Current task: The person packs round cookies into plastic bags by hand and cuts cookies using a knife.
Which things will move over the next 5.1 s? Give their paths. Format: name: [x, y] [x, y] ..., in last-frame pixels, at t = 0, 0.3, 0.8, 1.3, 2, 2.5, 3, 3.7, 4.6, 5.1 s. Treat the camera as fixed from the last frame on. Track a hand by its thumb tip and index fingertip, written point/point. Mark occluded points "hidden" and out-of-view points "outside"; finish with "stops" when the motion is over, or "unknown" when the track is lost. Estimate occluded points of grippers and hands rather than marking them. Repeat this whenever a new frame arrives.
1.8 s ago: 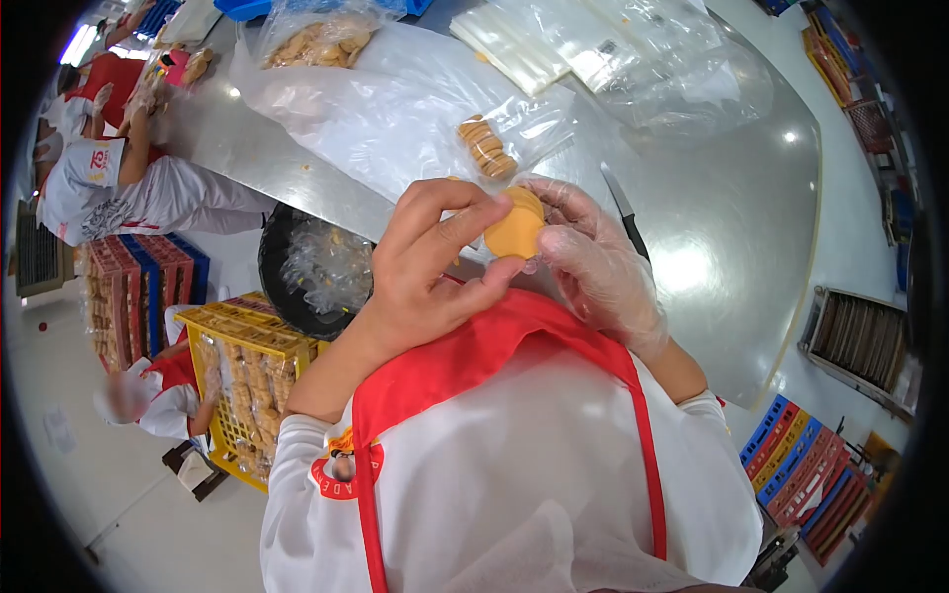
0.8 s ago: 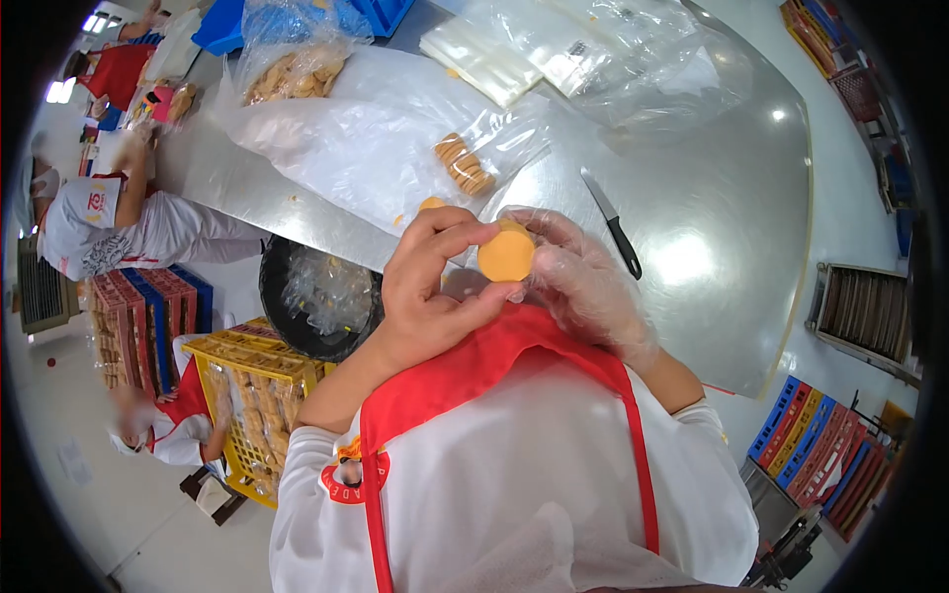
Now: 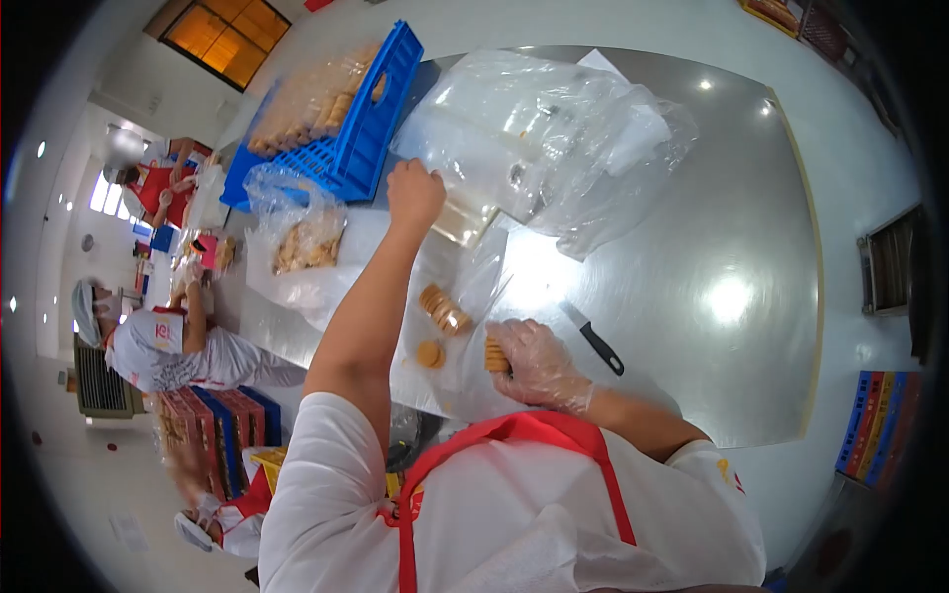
tall stack of round cookies: [497, 354] [498, 351] [495, 354] [482, 327] [460, 365] [467, 507] [439, 505] [363, 487] hidden hidden
small clear plastic bag: hidden [453, 207] [396, 155] [501, 401] [469, 481] [434, 564] [338, 527] [337, 520] [447, 496] [445, 471]
left hand: [432, 170]/[417, 165] [426, 170]/[411, 177] [349, 162]/[343, 156] [438, 347]/[443, 351] [411, 377]/[426, 385] [456, 498]/[453, 481] [344, 524]/[264, 401] [361, 537]/[289, 408] [400, 498]/[403, 431] [383, 466]/[411, 438]
right hand: [502, 370]/[495, 328] [500, 373]/[496, 321] [498, 370]/[492, 326] [473, 358]/[468, 325] [478, 362]/[455, 350] [497, 526]/[434, 464] [468, 538]/[424, 399] [396, 493]/[378, 412] [437, 516]/[401, 492] [431, 492]/[410, 481]

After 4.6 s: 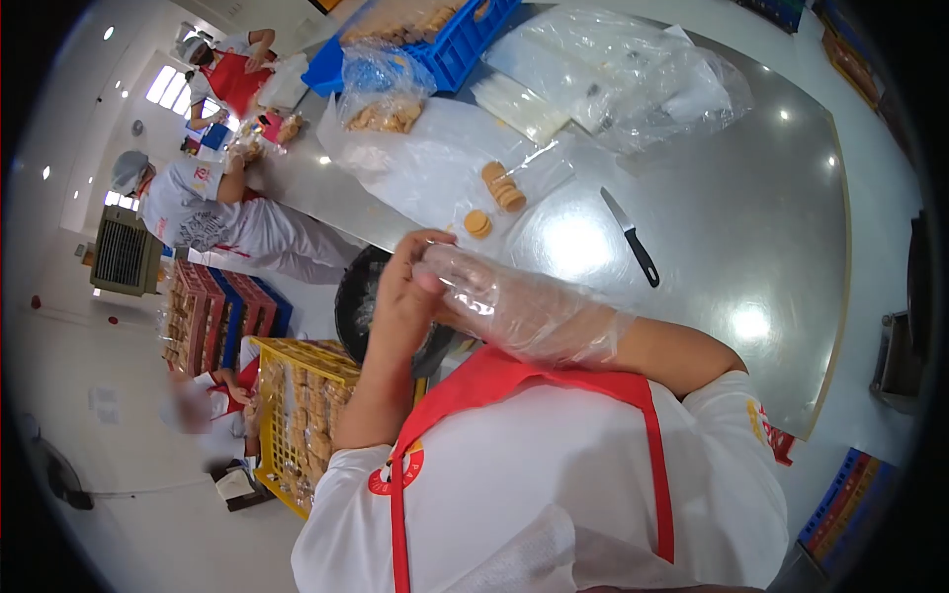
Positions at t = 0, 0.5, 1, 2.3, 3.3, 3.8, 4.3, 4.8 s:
tall stack of round cookies: hidden hidden [392, 324] [408, 270] [414, 162] stops
small clear plastic bag: [482, 294] [475, 318] [411, 303] [438, 265] [429, 162] stops
left hand: [431, 280]/[447, 242] [406, 294]/[441, 285] [345, 293]/[378, 293] [388, 231]/[404, 231] [414, 149]/[404, 145] [352, 199]/[341, 187] [413, 266]/[399, 252] [478, 230]/[468, 215]
right hand: [461, 321]/[428, 289] [448, 332]/[429, 319] [438, 306]/[423, 294] [401, 253]/[390, 247] [614, 263]/[613, 259] [617, 259]/[616, 255] [637, 252]/[646, 238] [626, 243]/[630, 236]

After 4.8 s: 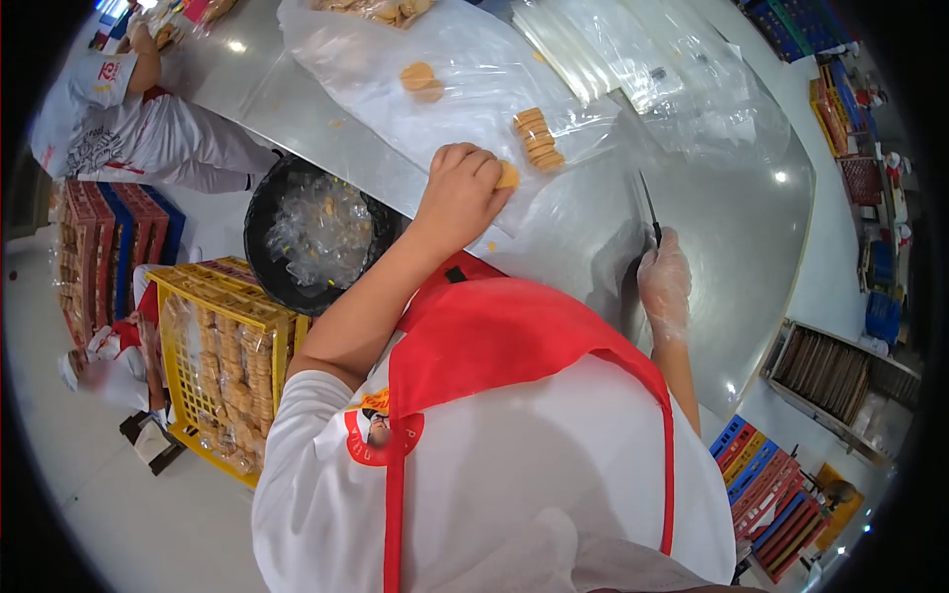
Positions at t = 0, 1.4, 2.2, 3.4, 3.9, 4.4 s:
black-handled knife: [654, 219] [610, 191] [477, 236] [223, 279] [228, 255] [237, 250]
short stack of round cookies: [504, 176] [563, 253] [460, 315] [222, 334] [227, 313] [235, 304]
left hand: [507, 193]/[500, 172] [559, 294]/[550, 246] [472, 352]/[448, 283] [231, 353]/[211, 315] [231, 337]/[213, 294] [242, 325]/[218, 284]
right hand: [657, 251]/[659, 242] [629, 250]/[593, 235] [483, 311]/[467, 297] [212, 335]/[213, 320] [215, 304]/[222, 296] [221, 294]/[232, 280]

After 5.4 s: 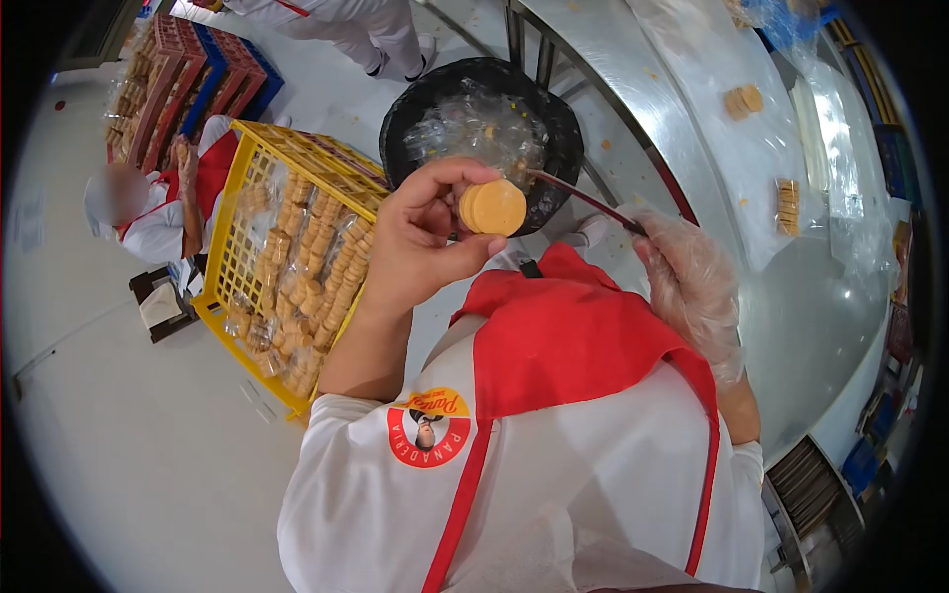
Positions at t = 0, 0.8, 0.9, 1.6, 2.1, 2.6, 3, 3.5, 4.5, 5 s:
black-handled knife: [593, 203] [561, 245] [575, 220] [584, 204] [592, 211] [578, 239] [619, 238] [604, 272] [589, 215] [592, 226]
short stack of round cookies: [492, 208] [484, 211] [485, 214] [492, 214] [506, 217] [510, 214] [517, 223] [523, 226] [497, 214] [507, 231]
left hand: [500, 245]/[486, 171] [491, 248]/[478, 178] [490, 248]/[478, 179] [499, 246]/[485, 179] [513, 251]/[500, 177] [517, 250]/[502, 179] [522, 259]/[511, 181] [524, 265]/[516, 189] [513, 248]/[479, 174] [509, 269]/[504, 188]
right hand: [641, 244]/[636, 213] [610, 269]/[600, 249] [617, 253]/[608, 231] [626, 242]/[618, 221] [631, 248]/[628, 229] [624, 268]/[620, 251] [640, 271]/[635, 252] [629, 290]/[625, 273] [623, 260]/[624, 236] [635, 266]/[637, 246]

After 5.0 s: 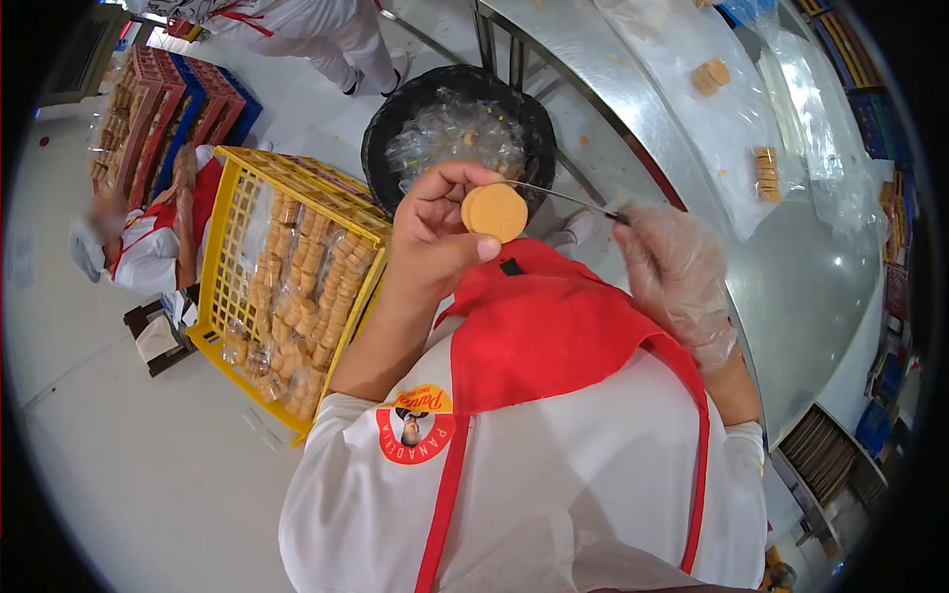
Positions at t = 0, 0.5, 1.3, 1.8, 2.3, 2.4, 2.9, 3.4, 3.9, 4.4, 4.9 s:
black-handled knife: [575, 202] [619, 217] [587, 207] [559, 227] [584, 169] [557, 186] [455, 214] [538, 222] [532, 289] [531, 291] [527, 272]
short stack of round cookies: [494, 212] [485, 218] [503, 219] [506, 225] [496, 254] [499, 264] [463, 289] [422, 278] [453, 267] [469, 266] [467, 253]
left hand: [499, 249]/[487, 172] [487, 255]/[479, 178] [505, 253]/[497, 181] [508, 256]/[506, 192] [499, 285]/[495, 219] [501, 296]/[498, 229] [477, 318]/[455, 249] [434, 308]/[406, 242] [463, 299]/[437, 230] [478, 293]/[456, 230] [476, 281]/[454, 217]
right hand: [622, 236]/[621, 216] [635, 236]/[637, 224] [631, 240]/[632, 228] [600, 255]/[610, 244] [615, 220]/[625, 207] [574, 238]/[578, 223] [470, 285]/[475, 238] [557, 266]/[557, 248] [568, 314]/[563, 295] [575, 314]/[566, 300] [561, 295]/[560, 285]

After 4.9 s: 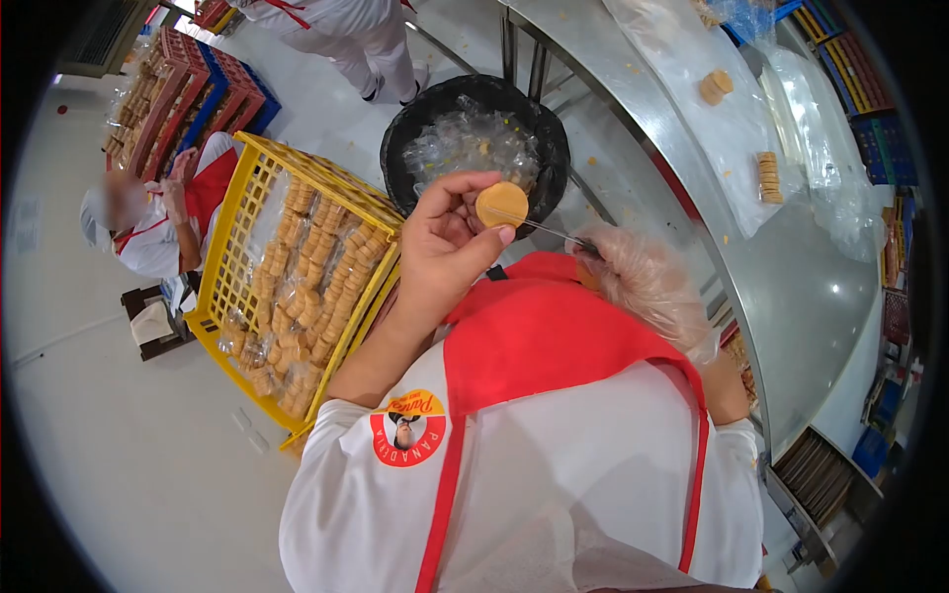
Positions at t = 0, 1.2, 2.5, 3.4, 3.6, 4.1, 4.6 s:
black-handled knife: [555, 233] [544, 206] [578, 191] [605, 230] [700, 199] [798, 236] [812, 238]
short stack of round cookies: [501, 206] [528, 243] [479, 203] [530, 222] [550, 206] [704, 199] [777, 209]
round cookie: hidden [571, 266] [616, 257] [609, 280] [688, 246] [784, 245] [799, 241]
left hand: [507, 234]/[491, 172] [519, 261]/[524, 193] [472, 219]/[460, 173] [520, 235]/[518, 190] [535, 218]/[536, 176] [700, 202]/[698, 171] [769, 215]/[765, 190]
right hand: [587, 256]/[587, 246] [559, 241]/[546, 213] [604, 243]/[603, 222] [606, 255]/[608, 244] [703, 236]/[701, 220] [797, 248]/[800, 238] [806, 241]/[805, 235]

